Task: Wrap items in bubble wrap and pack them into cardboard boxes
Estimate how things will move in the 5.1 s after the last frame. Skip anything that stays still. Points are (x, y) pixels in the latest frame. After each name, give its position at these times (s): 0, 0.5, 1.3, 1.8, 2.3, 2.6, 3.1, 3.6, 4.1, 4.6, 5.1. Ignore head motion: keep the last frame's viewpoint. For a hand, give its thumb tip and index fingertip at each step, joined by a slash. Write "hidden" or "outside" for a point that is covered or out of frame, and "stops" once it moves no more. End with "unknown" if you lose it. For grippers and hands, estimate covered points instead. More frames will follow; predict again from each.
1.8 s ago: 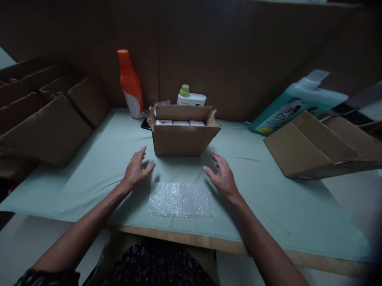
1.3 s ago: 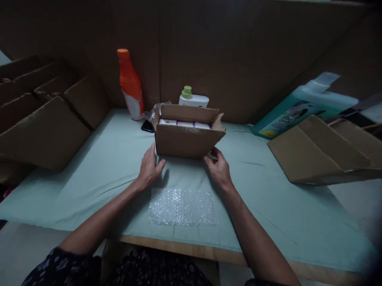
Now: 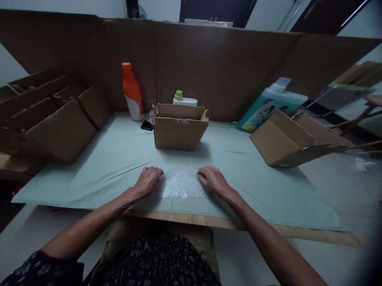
cardboard box of white and purple packs: (179, 130) (179, 130) (179, 130) (179, 130) (179, 130) (179, 130) (179, 130) (183, 131) (173, 141) (322, 205) (374, 213)
short bubble wrap sheet: (181, 187) (174, 179) (173, 181) (180, 168) (181, 119) (181, 121) (183, 119) (183, 119) (183, 119) (183, 119) hidden
left hand: (157, 177)/(162, 175) (147, 182)/(155, 173) (152, 179)/(150, 181) (155, 168)/(158, 156) (162, 115)/(162, 117) (165, 122)/(163, 119) (175, 104)/(173, 110) (167, 136)/(161, 126) (153, 148)/(147, 137) (256, 182)/(262, 167) (300, 208)/(294, 180)
right hand: (202, 175)/(197, 176) (203, 186)/(196, 180) (190, 177)/(193, 181) (199, 171)/(192, 168) (202, 121)/(198, 124) (202, 125)/(200, 127) (197, 107)/(200, 119) (195, 141)/(198, 139) (189, 153)/(192, 147) (321, 233)/(335, 235) (347, 232)/outside

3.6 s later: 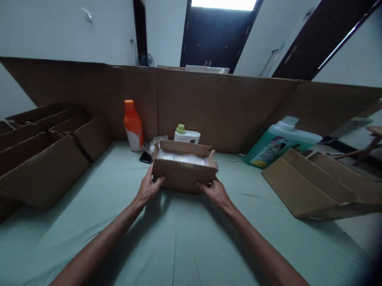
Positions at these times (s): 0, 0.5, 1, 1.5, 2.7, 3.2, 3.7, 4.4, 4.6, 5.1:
cardboard box of white and purple packs: (184, 170) (171, 187) outside outside outside hidden hidden (298, 230) stops
cardboard box of red snack bags: (39, 169) (39, 169) (39, 169) (39, 169) (39, 169) (39, 169) (38, 169) (125, 210) (133, 199) (129, 206)
left hand: (165, 178)/(158, 163) (145, 199)/(140, 180) (285, 256)/(287, 229) outside/(334, 250) outside outside (23, 168)/(23, 172) (95, 224)/(91, 209) (108, 218)/(103, 216) (105, 226)/(107, 231)
right hand: (198, 184)/(201, 181) (191, 207)/(195, 196) outside outside outside unknown

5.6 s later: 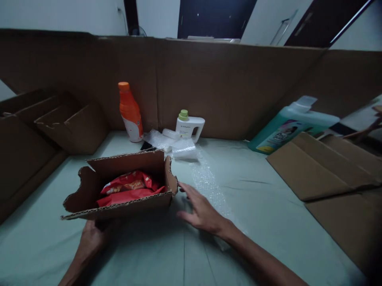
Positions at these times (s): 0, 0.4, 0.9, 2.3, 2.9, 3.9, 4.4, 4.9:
cardboard box of red snack bags: (124, 193) (166, 160) (174, 153) stops
long bubble wrap strip: (209, 191) (209, 191) (214, 201) (185, 232) (189, 224) (168, 225) (172, 225) (174, 210)
left hand: (116, 216)/(109, 209) (149, 180)/(143, 167) (145, 210)/(140, 191) (126, 237)/(145, 224) (155, 242)/(160, 227) (154, 225)/(153, 205) (147, 210)/(157, 196) (170, 229)/(172, 206)
right hand: (179, 213)/(175, 185) (187, 170)/(186, 163) (239, 244)/(222, 229) (220, 212)/(223, 195) (236, 218)/(240, 214) (191, 221)/(188, 211) (191, 226)/(183, 207) (193, 248)/(181, 237)

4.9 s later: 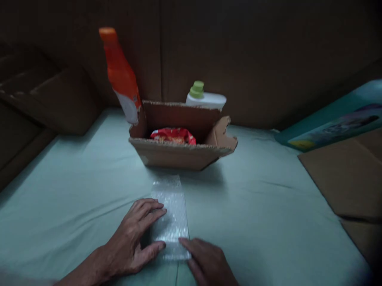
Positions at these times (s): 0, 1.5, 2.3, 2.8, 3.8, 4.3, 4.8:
cardboard box of red snack bags: (179, 143) (179, 143) (179, 143) (178, 145) (203, 183) (286, 208) (352, 187)
long bubble wrap strip: (169, 217) (150, 239) (224, 126) (230, 152) (236, 183) stops
left hand: (162, 239)/(168, 212) (142, 250)/(145, 221) (138, 168)/(131, 138) (143, 155)/(155, 150) (168, 203)/(160, 174) (229, 193)/(230, 170) (295, 197)/(287, 169)
right hand: (189, 258)/(176, 243) (162, 238)/(158, 228) (239, 139)/(243, 123) unknown

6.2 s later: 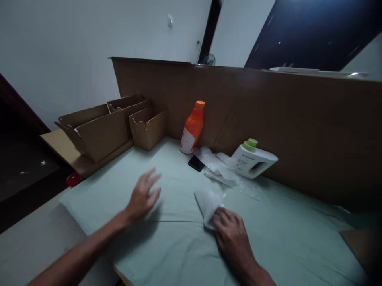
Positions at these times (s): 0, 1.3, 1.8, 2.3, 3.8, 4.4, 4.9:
cardboard box with clear snack bag: (148, 129) (201, 244) (181, 234) (197, 207) (240, 198) stops
folded bubble wrap piece: (209, 205) hidden (238, 196) (262, 207) outside (213, 278) (213, 284)
left hand: (158, 190)/(162, 175) (137, 244)/(154, 252) (158, 241)/(153, 247) (179, 227)/(172, 218) (207, 263)/(202, 225) (198, 246)/(198, 212) outside

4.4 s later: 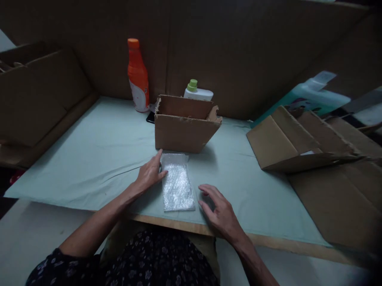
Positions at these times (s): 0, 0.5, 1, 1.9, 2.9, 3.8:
folded bubble wrap piece: (177, 183) (175, 183) (175, 182) (177, 175) (195, 181) (170, 121)
left hand: (164, 171)/(161, 151) (162, 204)/(168, 193) (166, 192)/(168, 183) (170, 178)/(171, 171) (176, 143)/(178, 120) (167, 132)/(177, 129)
right hand: (200, 200)/(195, 187) (180, 199)/(175, 195) (177, 203)/(171, 195) (178, 190)/(175, 182) (204, 181)/(202, 176) (171, 120)/(163, 119)

